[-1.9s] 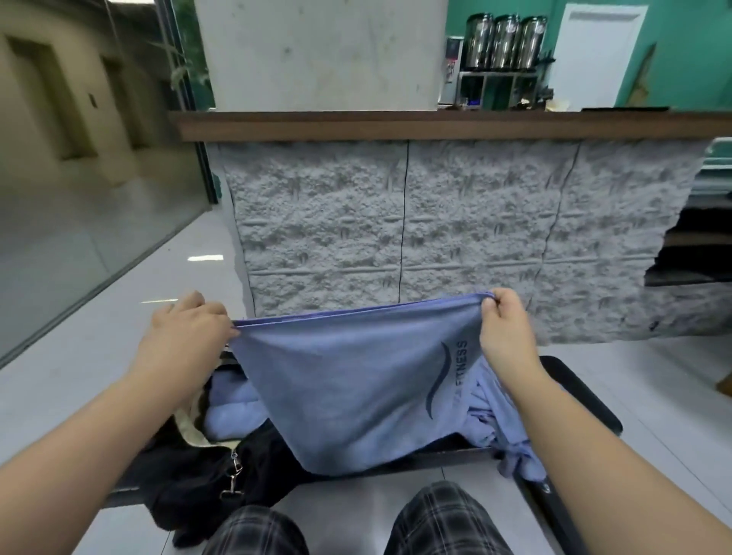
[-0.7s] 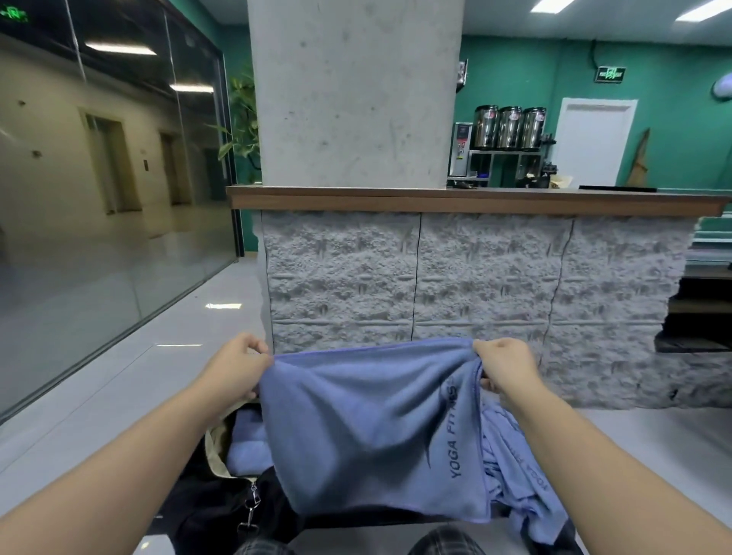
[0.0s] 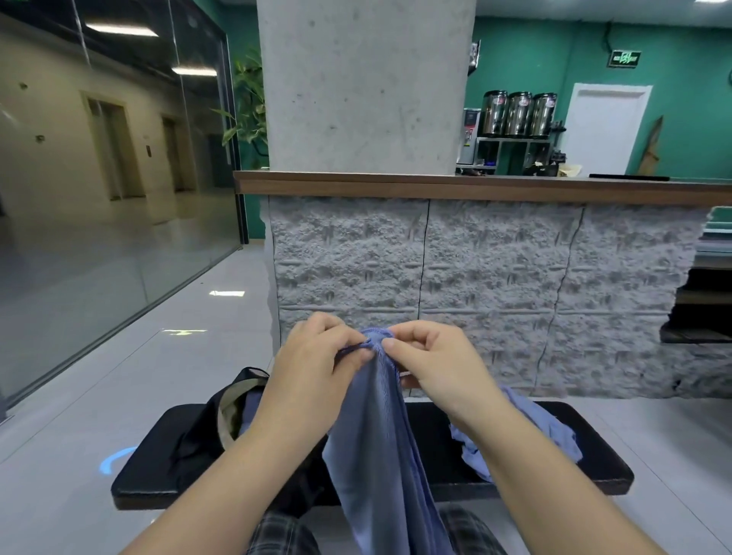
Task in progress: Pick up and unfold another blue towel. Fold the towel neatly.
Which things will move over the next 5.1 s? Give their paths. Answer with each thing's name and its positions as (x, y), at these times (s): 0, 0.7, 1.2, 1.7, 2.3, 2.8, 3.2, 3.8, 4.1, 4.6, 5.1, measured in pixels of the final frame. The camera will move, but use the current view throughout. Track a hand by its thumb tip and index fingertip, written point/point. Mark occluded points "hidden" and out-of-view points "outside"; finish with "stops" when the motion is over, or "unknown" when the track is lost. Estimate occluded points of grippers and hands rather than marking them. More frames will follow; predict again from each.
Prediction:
blue yoga fitness towel: (381, 452) (387, 452) (370, 388) (375, 455) (383, 437) (380, 441) (378, 442) (380, 445) (378, 444) (379, 445) (378, 435)
left hand: (369, 346)/(370, 347) (375, 346)/(373, 343) (334, 345)/(323, 344) (347, 396)/(335, 393) (355, 391)/(356, 391) (356, 385)/(354, 374) (378, 489)/(379, 459) (343, 527)/(368, 484) (343, 523)/(364, 480) (347, 509)/(360, 487) (353, 484)/(349, 492)
right hand: (380, 340)/(374, 342) (376, 346)/(378, 343) (417, 335)/(416, 341) (417, 393)/(415, 399) (419, 395)/(416, 399) (412, 389)/(408, 385) (412, 462)/(418, 456) (419, 480)/(415, 481) (415, 469)/(413, 462) (404, 469)/(411, 456) (379, 513)/(380, 478)

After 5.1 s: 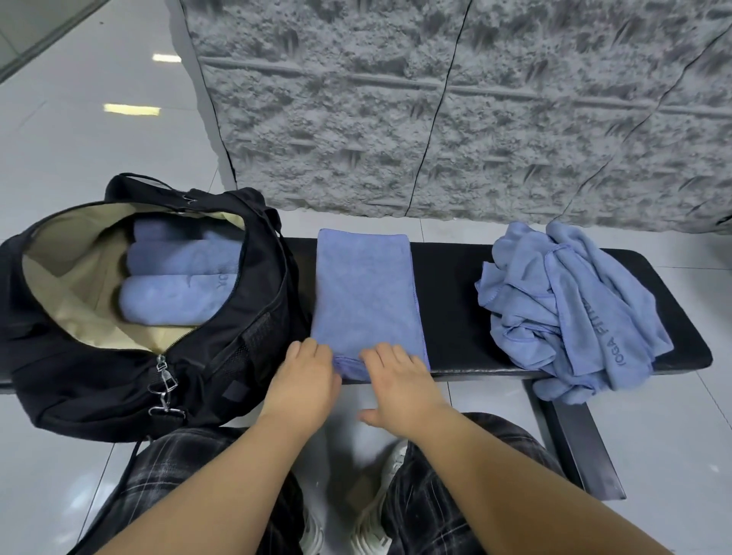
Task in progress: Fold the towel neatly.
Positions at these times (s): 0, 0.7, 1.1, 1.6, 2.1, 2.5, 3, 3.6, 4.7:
blue yoga fitness towel: (367, 304) (364, 305) (365, 302) (362, 303) (361, 302) (362, 298) (361, 315) (361, 308) (359, 319)
left hand: (323, 377)/(318, 388) (300, 375)/(323, 354) (324, 397)/(337, 368) (336, 349)/(348, 340) (340, 366)/(342, 356) (330, 371)/(341, 349) (340, 345)/(351, 340) (344, 358)/(354, 343) (336, 364)/(352, 348)
right hand: (362, 415)/(366, 364) (397, 350)/(404, 340) (388, 371)/(393, 365) (407, 358)/(400, 346) (409, 344)/(406, 346) (392, 345)/(393, 337) (395, 346)/(395, 351) (380, 349)/(379, 326) (396, 351)/(381, 344)

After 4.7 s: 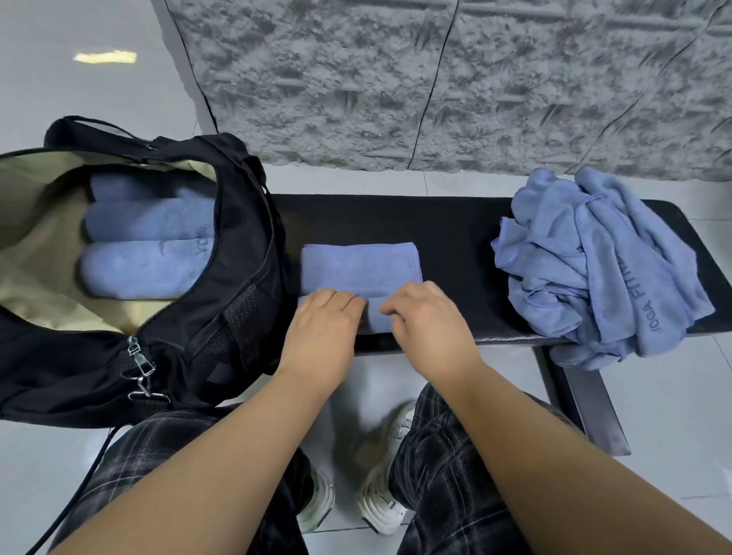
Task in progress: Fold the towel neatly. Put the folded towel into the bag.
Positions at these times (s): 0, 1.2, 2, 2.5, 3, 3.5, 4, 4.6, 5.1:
blue yoga fitness towel: (361, 286) (359, 270) (358, 254) (359, 257) (281, 230) (163, 178) (164, 245) (188, 297) (151, 298)
left hand: (338, 337)/(355, 319) (338, 283)/(363, 266) (321, 278)/(336, 230) (351, 267)/(352, 253) (242, 242)/(242, 201) (55, 257)/(38, 224) (67, 296)/(57, 261) (49, 299)/outside (114, 315)/(118, 294)
right hand: (404, 322)/(387, 315) (389, 277)/(378, 267) (341, 268)/(353, 227) (349, 270)/(369, 264) (236, 265)/(273, 234) (60, 172)/(109, 146) (144, 280)/(147, 233) (182, 314)/(175, 280) (153, 304)/(153, 284)

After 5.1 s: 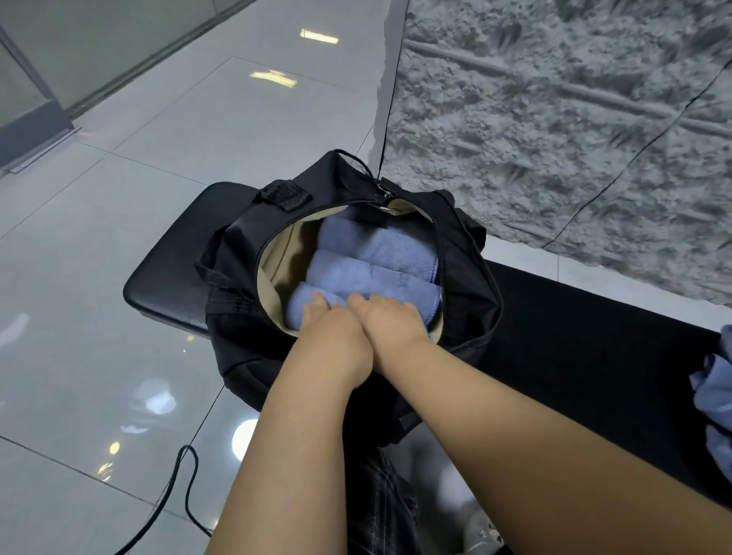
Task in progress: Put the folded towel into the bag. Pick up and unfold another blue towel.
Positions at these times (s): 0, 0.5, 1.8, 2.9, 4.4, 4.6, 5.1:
blue yoga fitness towel: (332, 311) (360, 321) stops
blue yoga fitness towel: (719, 406) (719, 406) (719, 406) outside outside outside (721, 406)
left hand: (343, 330)/(338, 308) (336, 344)/(331, 289) (618, 335)/(636, 296) (588, 356)/(606, 310) (621, 355)/(618, 364) (593, 361)/(627, 323) (605, 327)/(603, 346)
right hand: (354, 324)/(354, 304) (399, 335)/(383, 325) (660, 370)/(660, 328) outside (624, 371)/(617, 357) (588, 367)/(589, 357) (681, 374)/(641, 342)

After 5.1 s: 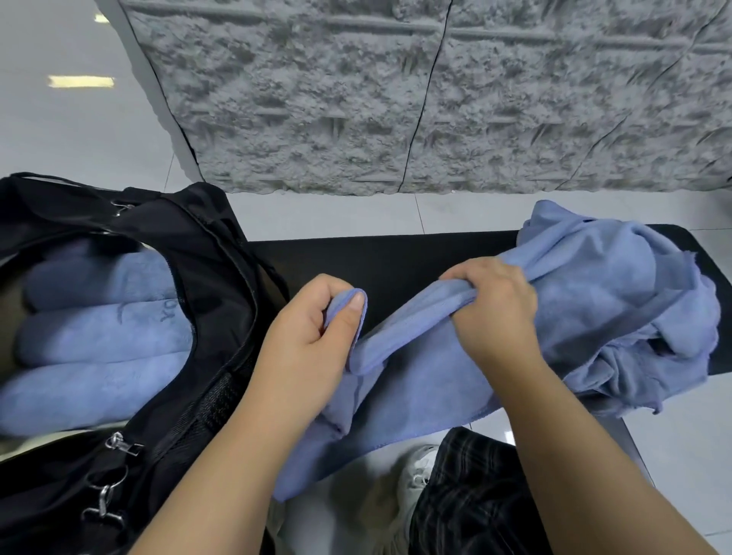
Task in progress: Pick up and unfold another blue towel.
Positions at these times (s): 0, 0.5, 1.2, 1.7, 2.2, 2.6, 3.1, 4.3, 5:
blue yoga fitness towel: (457, 349) (463, 336) (438, 346) (395, 352) (374, 364) (369, 354) (367, 340) (353, 353) (359, 354)
left hand: (358, 297)/(360, 319) (392, 345)/(395, 284) (375, 331)/(388, 252) (332, 311)/(342, 293) (345, 324)/(362, 302) (330, 303)/(337, 279) (326, 290)/(337, 277) (354, 294)/(355, 236) (350, 295)/(358, 285)
right hand: (472, 299)/(436, 280) (388, 315)/(382, 306) (374, 308)/(394, 312) (419, 302)/(429, 304) (378, 324)/(358, 318) (412, 337)/(413, 344) (414, 288)/(425, 252) (388, 310)/(383, 319) (375, 308)/(366, 309)

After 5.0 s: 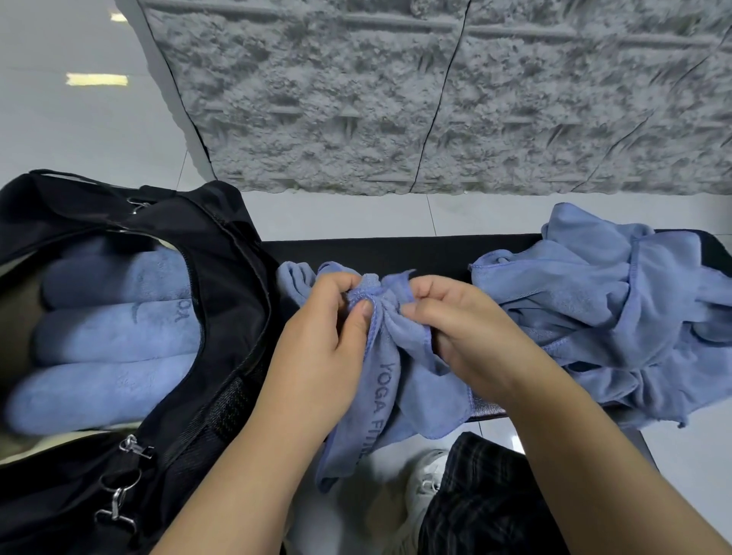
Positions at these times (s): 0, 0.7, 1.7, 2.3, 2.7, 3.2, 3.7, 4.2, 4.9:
blue yoga fitness towel: (387, 366) (387, 368) (497, 381) hidden hidden hidden hidden hidden hidden
left hand: (369, 300)/(378, 290) (384, 303)/(386, 306) (372, 370)/(334, 405) unknown
right hand: (395, 314)/(384, 313) (388, 290)/(392, 302) (599, 236)/(594, 238) unknown

